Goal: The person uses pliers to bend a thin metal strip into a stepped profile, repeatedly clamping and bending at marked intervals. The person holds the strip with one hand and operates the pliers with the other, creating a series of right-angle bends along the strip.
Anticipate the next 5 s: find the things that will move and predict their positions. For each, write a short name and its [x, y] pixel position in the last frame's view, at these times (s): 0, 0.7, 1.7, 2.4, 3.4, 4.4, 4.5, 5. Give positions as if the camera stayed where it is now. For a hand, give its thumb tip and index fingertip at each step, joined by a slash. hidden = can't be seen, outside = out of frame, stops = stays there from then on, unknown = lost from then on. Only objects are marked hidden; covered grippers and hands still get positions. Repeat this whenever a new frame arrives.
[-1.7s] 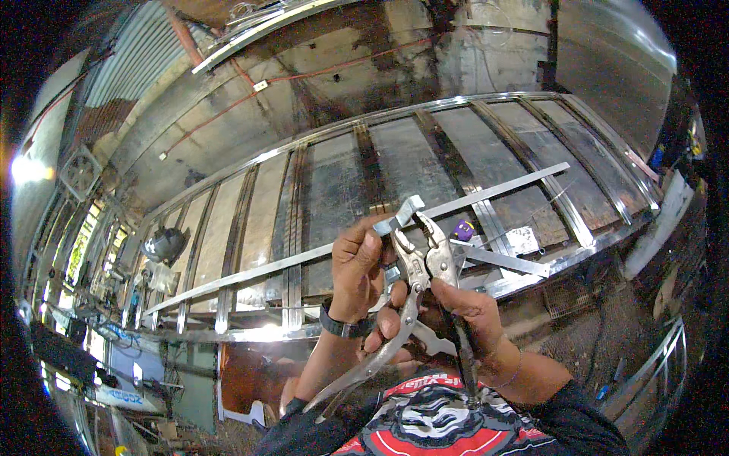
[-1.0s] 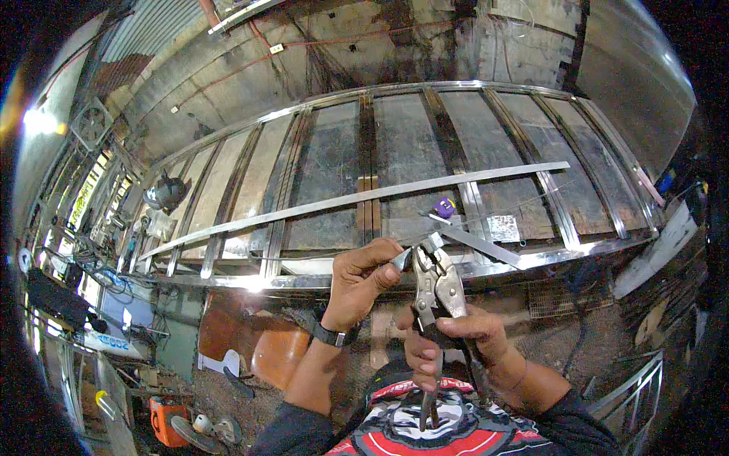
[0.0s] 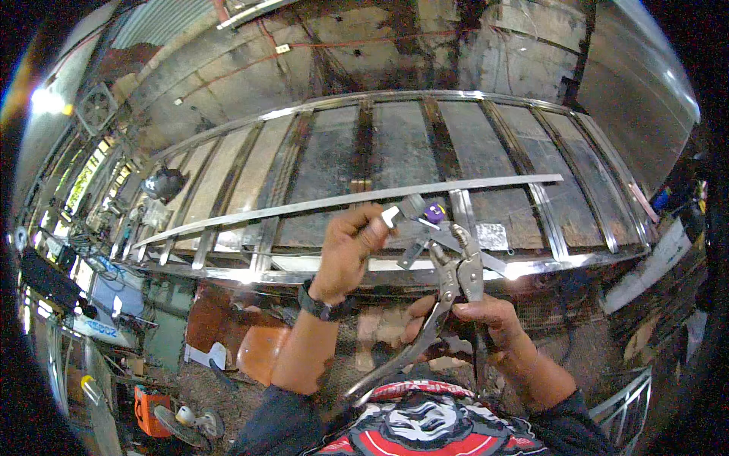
silver locking pliers: [458, 294] [444, 290] [445, 264] [443, 281] [410, 207] [459, 236] [468, 234] [473, 209]
thin metal strip with stepped bends: [401, 211] [305, 212] [393, 232] [407, 253] [326, 191] [292, 185] [303, 183] [267, 204]
left hand: [387, 220]/[394, 223] [259, 131]/[272, 141] [385, 229]/[387, 229] [405, 251]/[403, 241] [318, 146]/[328, 138] [222, 108]/[221, 85] [248, 100]/[251, 81] [163, 134]/[157, 134]
right hand: [459, 308]/[416, 309] [435, 296]/[417, 294] [424, 291]/[416, 254] [430, 313]/[420, 294] [388, 218]/[384, 214] [456, 245]/[462, 229] [463, 247]/[469, 228] [464, 224]/[464, 205]

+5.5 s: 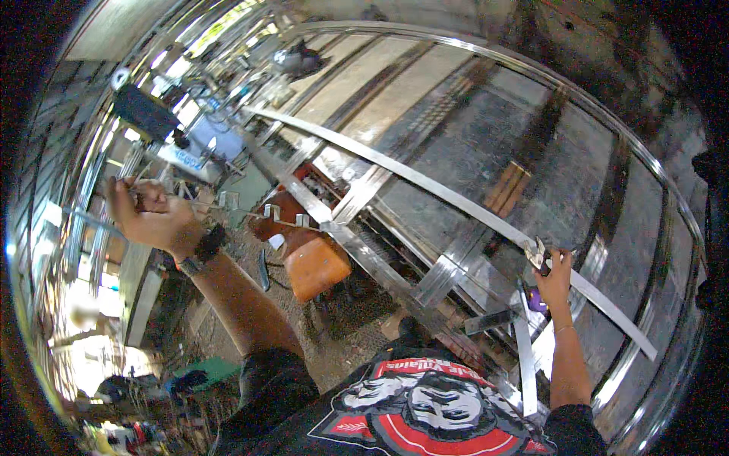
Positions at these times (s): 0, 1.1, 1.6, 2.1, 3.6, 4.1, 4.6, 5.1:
silver locking pliers: [542, 256] [504, 253] stops
thin metal strip with stepped bends: [271, 213] [375, 203] [380, 257] [390, 256] [385, 237] [403, 252] stops
left hand: [119, 192]/[119, 179] [260, 179]/[264, 183] [314, 225]/[313, 210] [344, 236]/[350, 221] [369, 238]/[374, 233] [372, 247]/[378, 228] [389, 261]/[382, 243] [388, 256]/[385, 239]
right hand: [536, 272]/[550, 251] [442, 249]/[458, 231] [455, 311]/[460, 311] [451, 311]/[466, 304] [396, 260]/[397, 249] [429, 285]/[441, 270] [404, 275]/[416, 265] [403, 268]/[416, 251]

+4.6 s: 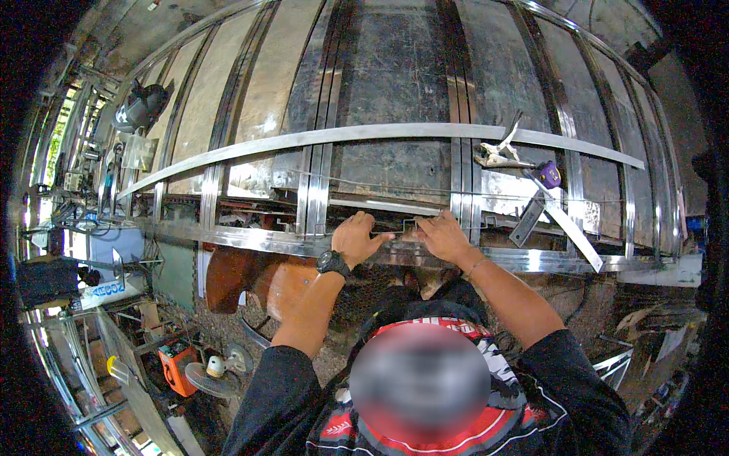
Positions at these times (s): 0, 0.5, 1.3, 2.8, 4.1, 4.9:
thin metal strip with stepped bends: [401, 225] [399, 224] [397, 231] [415, 222] stops
left hand: [393, 236]/[370, 224] [389, 233]/[370, 218] [436, 235]/[435, 217] [471, 233]/[461, 217] [477, 220]/[476, 216] [475, 222]/[478, 214]
right hand: [416, 238]/[420, 220] [414, 233]/[416, 207] [464, 233]/[460, 219] [497, 237]/[505, 228] [491, 232]/[496, 226] [492, 232]/[490, 227]

